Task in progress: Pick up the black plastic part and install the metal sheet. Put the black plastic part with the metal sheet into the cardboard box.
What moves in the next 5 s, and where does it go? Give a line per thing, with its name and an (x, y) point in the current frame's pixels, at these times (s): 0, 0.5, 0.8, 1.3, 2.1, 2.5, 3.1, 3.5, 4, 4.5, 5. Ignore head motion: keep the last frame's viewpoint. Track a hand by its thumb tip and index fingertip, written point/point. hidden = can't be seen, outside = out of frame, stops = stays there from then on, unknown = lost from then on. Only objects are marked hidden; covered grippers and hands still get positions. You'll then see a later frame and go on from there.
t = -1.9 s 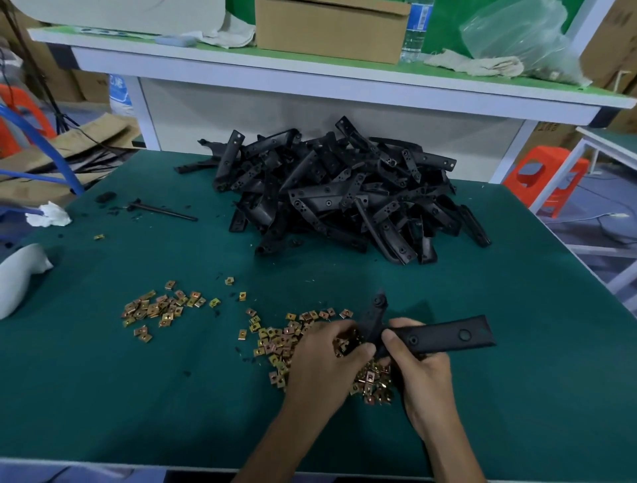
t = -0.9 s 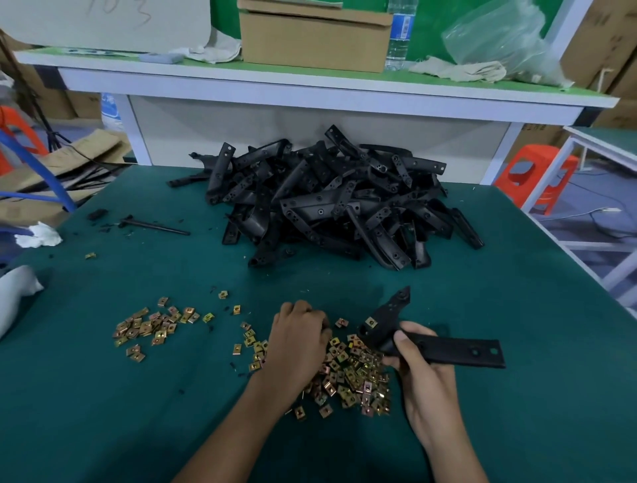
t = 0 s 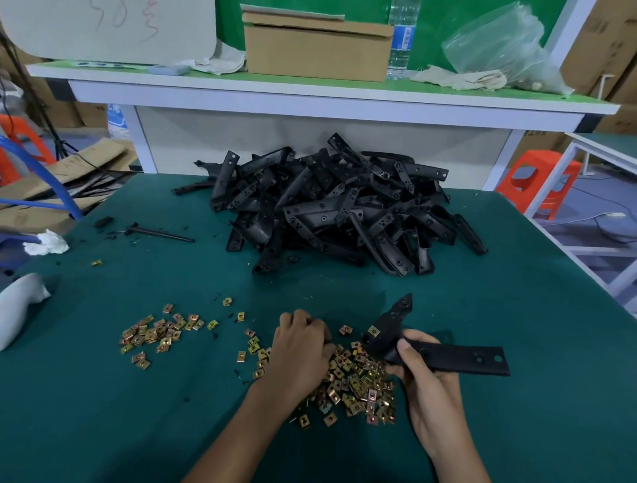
black angled plastic part: (434, 355) (424, 355) (426, 359) (418, 361) (413, 367) outside hidden hidden hidden hidden hidden
black angled plastic part: (386, 249) (386, 249) (386, 249) (386, 249) (386, 249) (386, 249) (386, 249) (376, 245) (399, 221) (448, 343) (443, 355)
small brass metal clip: (373, 331) (366, 349) (369, 361) (361, 375) (535, 444) outside hidden hidden hidden hidden hidden
small brass metal clip: hidden hidden (364, 338) (363, 338) (370, 328) outside hidden hidden hidden hidden hidden
left hand: (337, 336)/(329, 329) (350, 324)/(351, 325) (359, 332)/(365, 337) (364, 337)/(369, 349) (380, 337)/(372, 325) (365, 353)/(363, 331) (372, 363)/(382, 358) (322, 353)/(331, 344) (313, 333)/(322, 327) (346, 332)/(343, 327) (331, 342)/(333, 337)
right hand: (400, 346)/(400, 337) (396, 348)/(390, 342) (388, 350)/(391, 352) (381, 356)/(386, 358) (392, 371)/(391, 354) outside (545, 397)/(546, 386) (373, 265)/(384, 250) (413, 236)/(411, 247) (431, 356)/(426, 342) (417, 340)/(406, 321)

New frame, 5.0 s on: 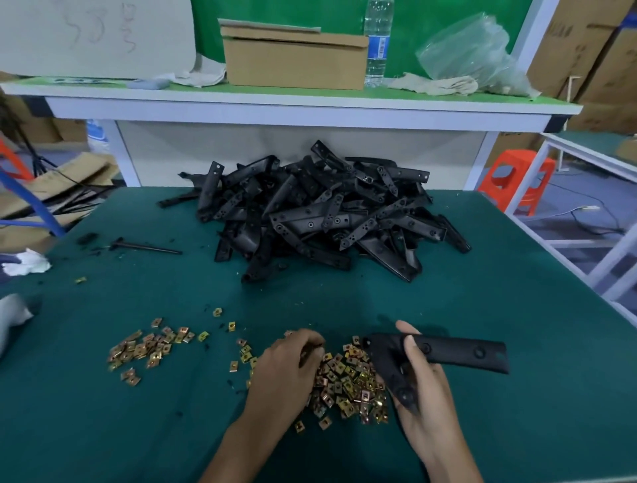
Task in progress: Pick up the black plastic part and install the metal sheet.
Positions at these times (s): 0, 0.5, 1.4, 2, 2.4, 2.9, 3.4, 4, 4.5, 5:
black angled plastic part: (430, 352) (416, 349) (401, 372) (397, 370) (399, 376) (392, 377) (398, 374) (392, 377) (391, 376) (386, 377)
small brass metal clip: hidden (348, 363) (363, 375) (367, 378) (369, 393) (362, 394) (366, 393) (363, 393) (362, 392) (358, 398)
left hand: (322, 346)/(324, 341) (345, 370)/(348, 361) (359, 378)/(360, 368) (361, 378)/(356, 361) (296, 336)/(292, 313) (314, 339)/(311, 340) (325, 345)/(312, 344) (338, 359)/(340, 357) (347, 370)/(340, 361) (342, 378)/(337, 352)
right hand: (405, 338)/(394, 321) (388, 341)/(393, 315) (374, 360)/(359, 351) (374, 357)/(349, 350) (377, 366)/(360, 347) (370, 371)/(354, 351) (375, 362)/(357, 352) (367, 360)/(343, 348) (365, 359)/(344, 350) (361, 369)/(342, 358)

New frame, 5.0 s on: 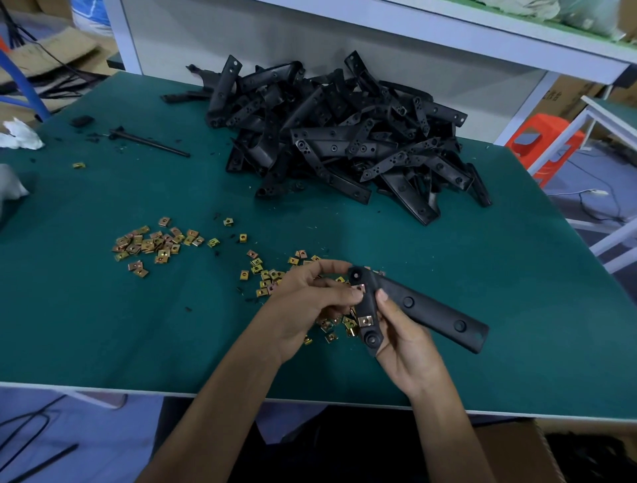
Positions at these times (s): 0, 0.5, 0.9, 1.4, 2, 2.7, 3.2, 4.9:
black angled plastic part: (407, 302) (410, 303) (419, 301) (420, 299) (419, 299) (418, 301) stops
small brass metal clip: (365, 321) (364, 319) (376, 311) (378, 309) (376, 311) (376, 312) (367, 313) (364, 309)
left hand: (360, 298)/(356, 274) (360, 293)/(366, 293) (265, 258)/(277, 253) (229, 237)/(234, 231) (279, 247)/(280, 244) (354, 288)/(362, 275) (355, 283)/(355, 273) (355, 278)/(358, 272)
right hand: (374, 295)/(354, 284) (378, 293)/(353, 287) (389, 290)/(374, 278) (390, 288)/(376, 278) (389, 289)/(375, 279) (385, 286)/(360, 277) (381, 286)/(355, 278) (380, 284)/(360, 278)

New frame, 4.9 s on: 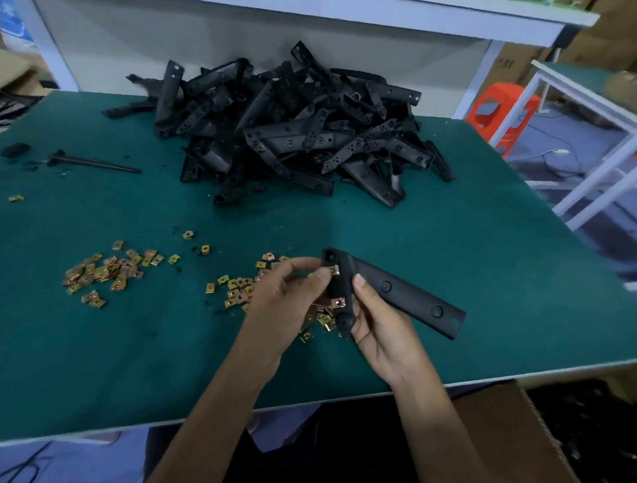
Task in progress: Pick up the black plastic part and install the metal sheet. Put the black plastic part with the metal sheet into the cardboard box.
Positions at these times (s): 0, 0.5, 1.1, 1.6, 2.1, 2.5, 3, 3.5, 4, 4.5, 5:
black angled plastic part: (373, 183) (373, 183) (373, 183) (376, 172) (388, 190) (413, 279) (423, 273) (419, 244) (409, 252) (414, 255) (402, 273)

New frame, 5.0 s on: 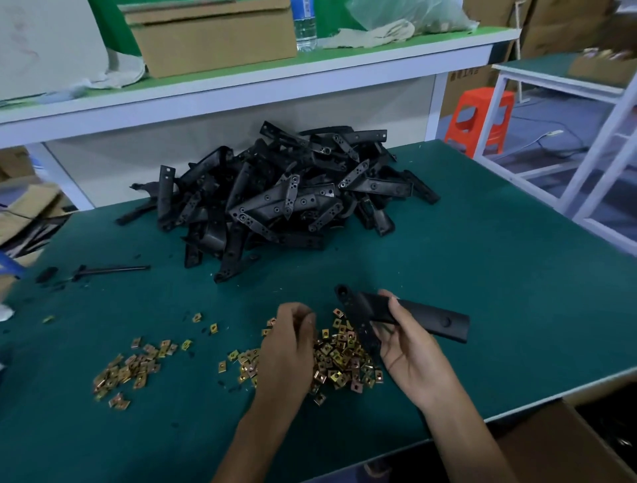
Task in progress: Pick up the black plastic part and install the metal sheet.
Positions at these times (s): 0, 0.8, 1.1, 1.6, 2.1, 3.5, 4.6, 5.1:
black angled plastic part: (396, 312) (398, 312) (395, 312) (384, 321) (397, 313) (380, 314) (372, 321) (515, 388)
small brass metal clip: hidden (349, 321) (342, 321) (350, 319) (357, 317) (345, 332) (324, 342) (461, 392)
small brass metal clip: hidden hidden hidden hidden hidden (312, 304) (318, 312) (451, 352)
left hand: (311, 315)/(312, 315) (346, 329)/(355, 320) (339, 326)/(339, 317) (345, 337)/(344, 311) (291, 321)/(289, 315) (309, 308)/(314, 297) (311, 314)/(324, 317) (385, 355)/(387, 347)
right hand: (388, 299)/(371, 290) (366, 321)/(369, 284) (358, 329)/(365, 285) (348, 338)/(350, 296) (367, 325)/(369, 286) (348, 324)/(347, 284) (332, 345)/(338, 302) (479, 396)/(483, 332)

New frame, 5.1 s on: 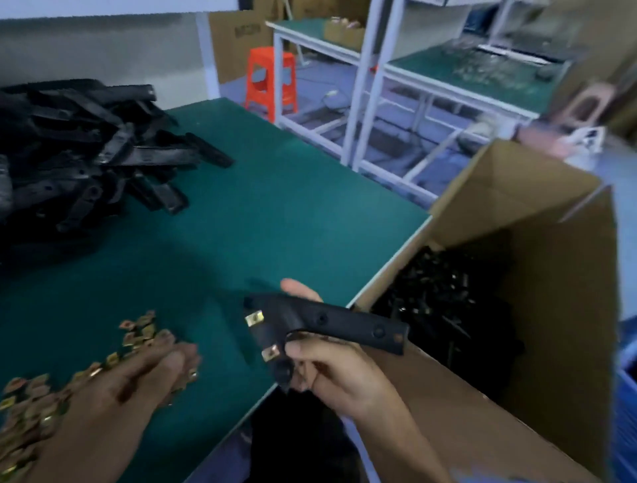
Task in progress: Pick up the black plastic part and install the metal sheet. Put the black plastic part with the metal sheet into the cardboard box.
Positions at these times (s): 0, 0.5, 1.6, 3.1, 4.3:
black angled plastic part: (166, 194) (166, 194) (230, 221) (210, 287) (198, 258)
small brass metal clip: hidden hidden hidden (66, 364) (80, 362)
left hand: (186, 353)/(194, 340) (171, 369)/(192, 354) (97, 380)/(117, 368) (43, 357)/(63, 348) (80, 364)/(62, 352)
right hand: (283, 348)/(280, 286) (414, 288)/(401, 283) (274, 201)/(228, 233) (179, 291)/(172, 296) (174, 268)/(157, 262)

